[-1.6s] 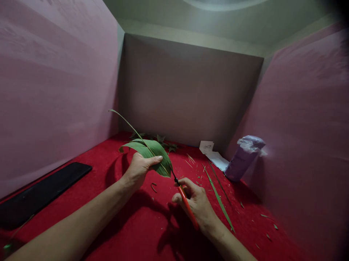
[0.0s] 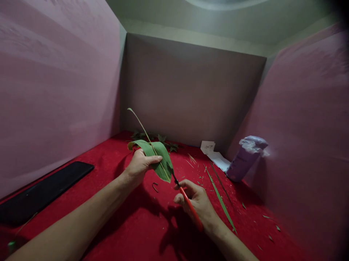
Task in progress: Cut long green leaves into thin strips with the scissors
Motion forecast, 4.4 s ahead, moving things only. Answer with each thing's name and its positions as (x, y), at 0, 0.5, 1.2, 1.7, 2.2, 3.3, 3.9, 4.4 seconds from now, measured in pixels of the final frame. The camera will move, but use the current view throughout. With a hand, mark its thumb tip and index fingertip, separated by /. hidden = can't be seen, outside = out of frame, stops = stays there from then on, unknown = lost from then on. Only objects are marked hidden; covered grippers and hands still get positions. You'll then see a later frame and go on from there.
broad split green leaf: (156, 154) (158, 155) (157, 155) (157, 154) (159, 155) (161, 157) (163, 160) (166, 165)
left hand: (164, 157)/(163, 151) (164, 158)/(163, 153) (166, 159)/(164, 151) (166, 158)/(164, 152) (168, 161)/(166, 153) (169, 163)/(166, 155) (172, 166)/(169, 157) (176, 173)/(174, 164)
right hand: (173, 197)/(177, 193) (174, 196)/(175, 193) (174, 198)/(176, 193) (174, 198)/(177, 193) (174, 198)/(175, 193) (173, 197)/(175, 193) (176, 195)/(175, 192) (178, 192)/(177, 184)

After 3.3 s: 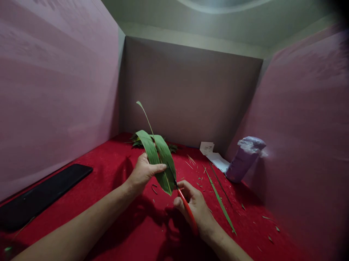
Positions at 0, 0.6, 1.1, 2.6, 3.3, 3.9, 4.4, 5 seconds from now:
broad split green leaf: (160, 159) (162, 162) (165, 167) (160, 171) (162, 176) (162, 176) (159, 175) (159, 173)
left hand: (168, 165)/(165, 157) (171, 168)/(168, 158) (175, 175)/(173, 166) (164, 160)/(161, 154) (169, 165)/(167, 160) (171, 170)/(169, 162) (163, 159)/(162, 153) (164, 160)/(162, 155)
right hand: (172, 199)/(174, 195) (175, 197)/(174, 194) (177, 194)/(176, 186) (171, 199)/(174, 184) stops

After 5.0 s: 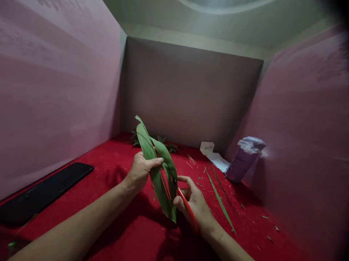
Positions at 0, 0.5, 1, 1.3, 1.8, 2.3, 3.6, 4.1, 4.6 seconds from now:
broad split green leaf: (159, 172) (159, 170) (159, 171) (160, 173) (160, 171) (160, 173) (163, 179) stops
left hand: (165, 159)/(162, 154) (165, 158)/(162, 154) (165, 160)/(163, 157) (166, 160)/(163, 157) (166, 159)/(163, 155) (166, 160)/(164, 158) (172, 168)/(168, 164) (172, 168)/(170, 165) (168, 159)/(164, 154)

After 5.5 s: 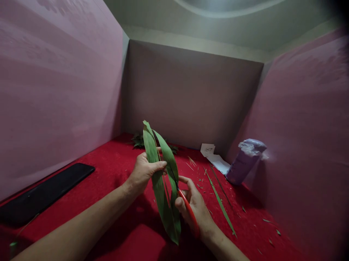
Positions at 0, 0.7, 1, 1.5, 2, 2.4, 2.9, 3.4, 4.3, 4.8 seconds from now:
broad split green leaf: (162, 183) (164, 183) (164, 183) (162, 184) (162, 188) (163, 190) (164, 189) (161, 188) (164, 189) (166, 187)
left hand: (169, 162)/(165, 151) (173, 168)/(170, 165) (173, 169)/(170, 167) (172, 170)/(170, 167) (173, 170)/(169, 164) (175, 176)/(173, 168) (175, 169)/(172, 163) (170, 163)/(166, 160) (174, 170)/(170, 163) (178, 170)/(173, 163)

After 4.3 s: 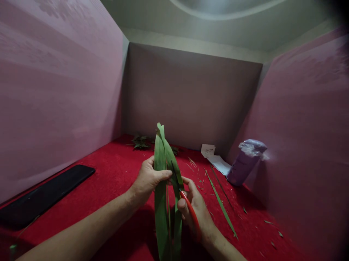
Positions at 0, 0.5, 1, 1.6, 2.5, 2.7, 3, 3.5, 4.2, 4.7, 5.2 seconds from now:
red-handled scissors: (184, 197) (186, 195) (185, 183) (185, 178) (191, 172) (192, 174) (193, 171) (190, 172) (192, 170) (193, 170) (190, 172)
broad split green leaf: (164, 190) (166, 189) (162, 169) (164, 165) (171, 161) (174, 163) (177, 163) (174, 163) (177, 164) (179, 166) (175, 165)
left hand: (174, 171)/(169, 164) (177, 171)/(173, 164) (173, 147)/(170, 145) (177, 145)/(172, 142) (186, 147)/(182, 141) (188, 150)/(184, 144) (191, 150)/(186, 144) (184, 145)/(181, 139) (188, 148)/(184, 142) (190, 152)/(187, 143) (185, 142)/(182, 137)
right hand: (180, 200)/(176, 182) (181, 197)/(178, 179) (182, 183)/(178, 168) (180, 172)/(178, 165) (189, 168)/(184, 162) (190, 169)/(185, 163) (191, 168)/(185, 162) (190, 170)/(183, 164) (192, 168)/(185, 162) (192, 168)/(186, 161) (188, 173)/(183, 162)

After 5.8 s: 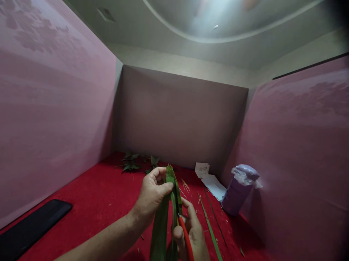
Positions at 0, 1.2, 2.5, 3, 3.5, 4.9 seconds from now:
broad split green leaf: (162, 214) (163, 219) (164, 219) (164, 219) (164, 221) (161, 237)
left hand: (175, 185)/(172, 174) (177, 185)/(172, 174) (177, 186)/(172, 175) (177, 188)/(173, 176) (178, 189)/(174, 177) (159, 199)/(152, 191)
right hand: (178, 227)/(176, 200) (181, 229)/(176, 199) (177, 225)/(179, 198) (182, 230)/(179, 198) (180, 220)/(181, 199) (166, 221)/(173, 210)

